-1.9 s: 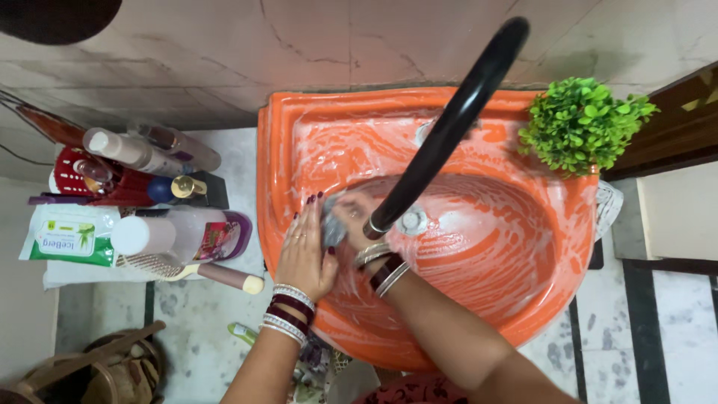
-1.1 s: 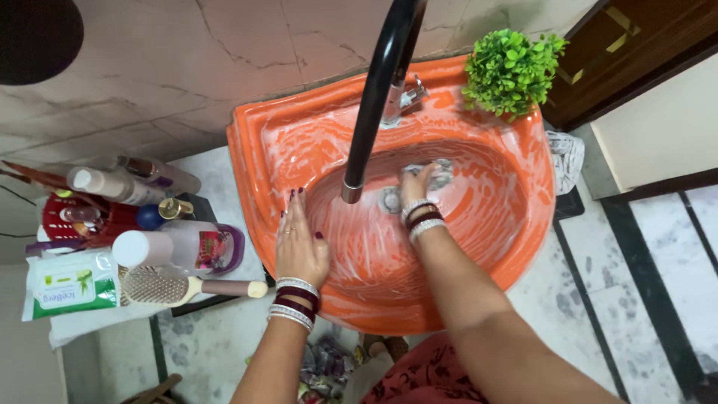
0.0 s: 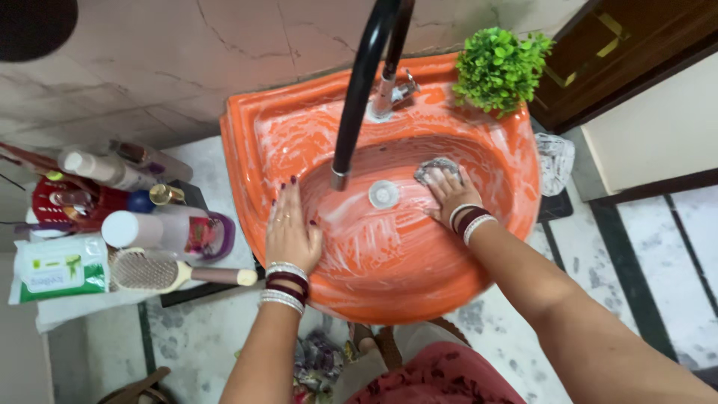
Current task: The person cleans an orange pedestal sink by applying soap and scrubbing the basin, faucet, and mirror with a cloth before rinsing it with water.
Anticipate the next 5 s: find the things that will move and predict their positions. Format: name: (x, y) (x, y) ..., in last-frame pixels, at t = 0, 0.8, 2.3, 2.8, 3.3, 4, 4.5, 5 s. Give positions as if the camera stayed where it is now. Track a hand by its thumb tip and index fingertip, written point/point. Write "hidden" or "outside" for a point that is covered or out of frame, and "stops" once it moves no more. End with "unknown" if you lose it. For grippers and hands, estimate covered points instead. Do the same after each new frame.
grey scrubbing cloth: (435, 172) (373, 260) (329, 251) (441, 133) (340, 198) (341, 196) (457, 198) (325, 240)
left hand: (311, 226)/(291, 181) (313, 227)/(294, 183) (302, 218)/(279, 183) stops
right hand: (422, 212)/(424, 177) (368, 288)/(364, 262) (331, 264)/(316, 239) (448, 119)/(450, 131) (323, 192)/(325, 196) (315, 205)/(326, 195) (449, 241)/(439, 208) (313, 261)/(314, 233)

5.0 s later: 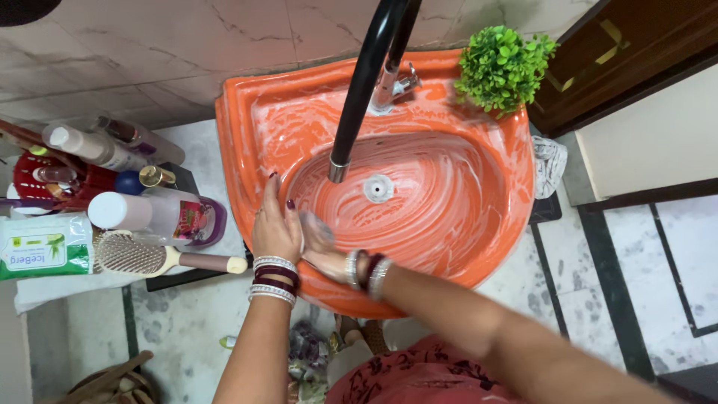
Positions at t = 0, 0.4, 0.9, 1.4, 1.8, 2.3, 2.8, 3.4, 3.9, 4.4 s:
grey scrubbing cloth: (316, 232) (433, 168) (429, 173) (385, 215) (354, 242) (407, 278) (390, 280) (299, 249) (489, 243) (528, 201)
left hand: (290, 205)/(271, 175) (287, 204)/(266, 175) (287, 203)/(266, 173) (289, 201)/(268, 170) (289, 204)/(268, 173) (290, 201)/(269, 171) (280, 238)/(270, 207) (263, 338)/(277, 287) (388, 280)/(393, 254) (499, 222)/(494, 207)
right hand: (303, 255)/(305, 225) (404, 219)/(406, 175) (404, 219)/(407, 178) (383, 248)/(372, 215) (340, 260)/(343, 237) (416, 288)/(403, 270) (393, 298)/(389, 271) (297, 261)/(305, 225) (490, 259)/(481, 241) (527, 215)/(533, 198)

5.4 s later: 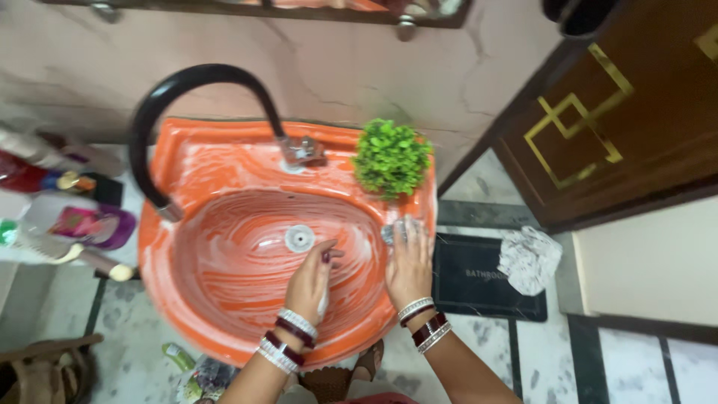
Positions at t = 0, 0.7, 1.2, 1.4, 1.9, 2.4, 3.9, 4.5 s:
grey scrubbing cloth: (398, 232) (319, 169) (349, 155) (326, 154) (221, 139) (200, 158) (209, 139) (191, 122)
black curved faucet spout: (171, 88) (171, 88) (171, 88) (215, 91) (296, 74) (322, 81) (322, 81) (302, 92)
left hand: (324, 260)/(331, 243) (234, 206)/(240, 193) (158, 170)/(194, 172) (168, 183)/(201, 184) (244, 211)/(262, 193) (151, 162)/(165, 158) (187, 175)/(167, 135) (224, 171)/(247, 158)
right hand: (396, 250)/(401, 218) (313, 185)/(323, 159) (336, 169)/(346, 151) (319, 170)/(325, 150) (211, 161)/(215, 133) (195, 179)/(195, 154) (222, 157)/(208, 130) (334, 156)/(339, 141)

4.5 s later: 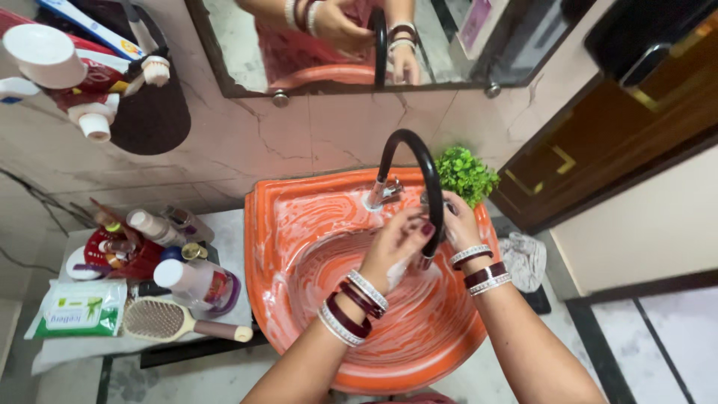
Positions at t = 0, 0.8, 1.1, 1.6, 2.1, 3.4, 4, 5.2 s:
grey scrubbing cloth: (351, 194) (405, 168) (409, 214) hidden hidden (381, 149) (420, 213) (378, 225)
black curved faucet spout: (424, 159) (392, 194) (388, 174) (377, 190) (385, 145) (379, 186) (392, 186) (340, 154)
left hand: (419, 228)/(423, 216) (380, 245)/(405, 263) (362, 244)/(388, 267) (344, 243)/(368, 262) (343, 227)/(359, 230) (346, 239)/(371, 264) (376, 255)/(394, 265) (309, 207)/(299, 188)
right hand: (436, 204)/(434, 192) (406, 166)/(407, 178) (393, 256)/(402, 250) (393, 147)/(380, 159) (356, 209)/(366, 207) (392, 135)/(384, 152) (450, 188)/(416, 191) (366, 232)/(378, 214)

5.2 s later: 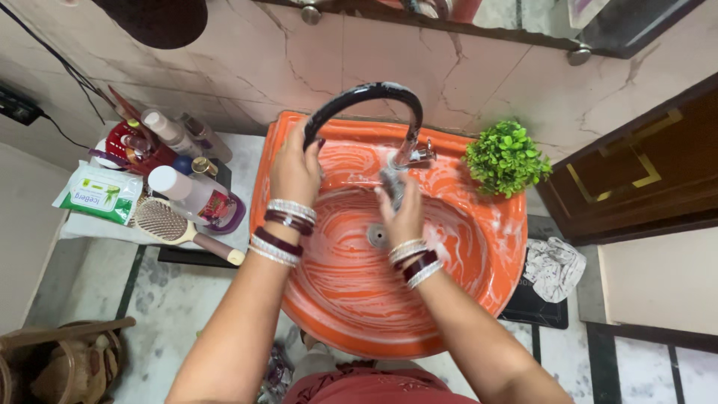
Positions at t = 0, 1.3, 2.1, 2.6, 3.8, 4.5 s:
grey scrubbing cloth: (393, 185) (362, 172) (343, 150) hidden (313, 141) (377, 138)
black curved faucet spout: (365, 93) (365, 72) (374, 75) stops
left hand: (317, 143)/(311, 121) (321, 144)/(320, 132) (325, 152)/(321, 135) (293, 191)/(294, 168) (300, 184)/(296, 157) (302, 171)/(299, 146)
right hand: (377, 190)/(395, 174) (357, 178)/(366, 169) (331, 162)/(333, 145) (329, 158)/(327, 135) (309, 165)/(307, 140) (361, 159)/(367, 139)

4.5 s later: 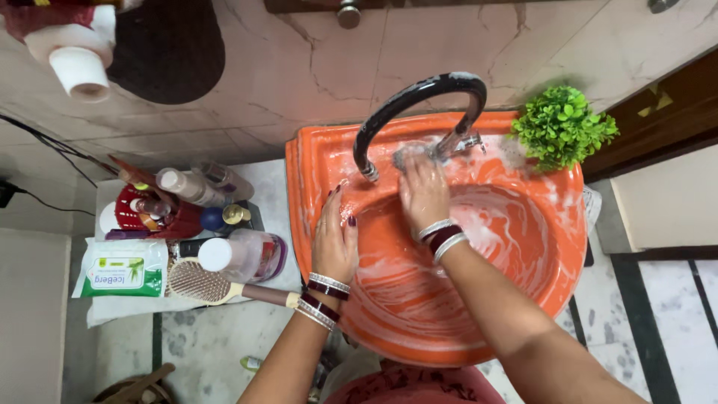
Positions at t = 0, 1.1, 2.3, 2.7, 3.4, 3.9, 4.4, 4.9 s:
grey scrubbing cloth: (413, 156) (509, 167) (373, 226) (505, 253) (491, 238) (454, 236) (423, 235) (420, 237)
black curved faucet spout: (415, 93) (415, 93) (415, 93) (415, 93) (462, 162) (472, 168) (425, 116) (475, 150)
left hand: (350, 222)/(337, 193) (416, 200)/(422, 161) (362, 229)/(366, 216) (368, 211)/(338, 181) (467, 265)/(452, 238) (490, 271)/(482, 249) (407, 202)/(417, 185) (459, 252)/(457, 217)
right hand: (399, 183)/(401, 160) (491, 181)/(505, 161) (354, 238)/(375, 215) (484, 294)/(481, 258) (485, 281)/(476, 250) (388, 301)/(383, 276) (429, 255)/(421, 243) (418, 249)/(417, 240)

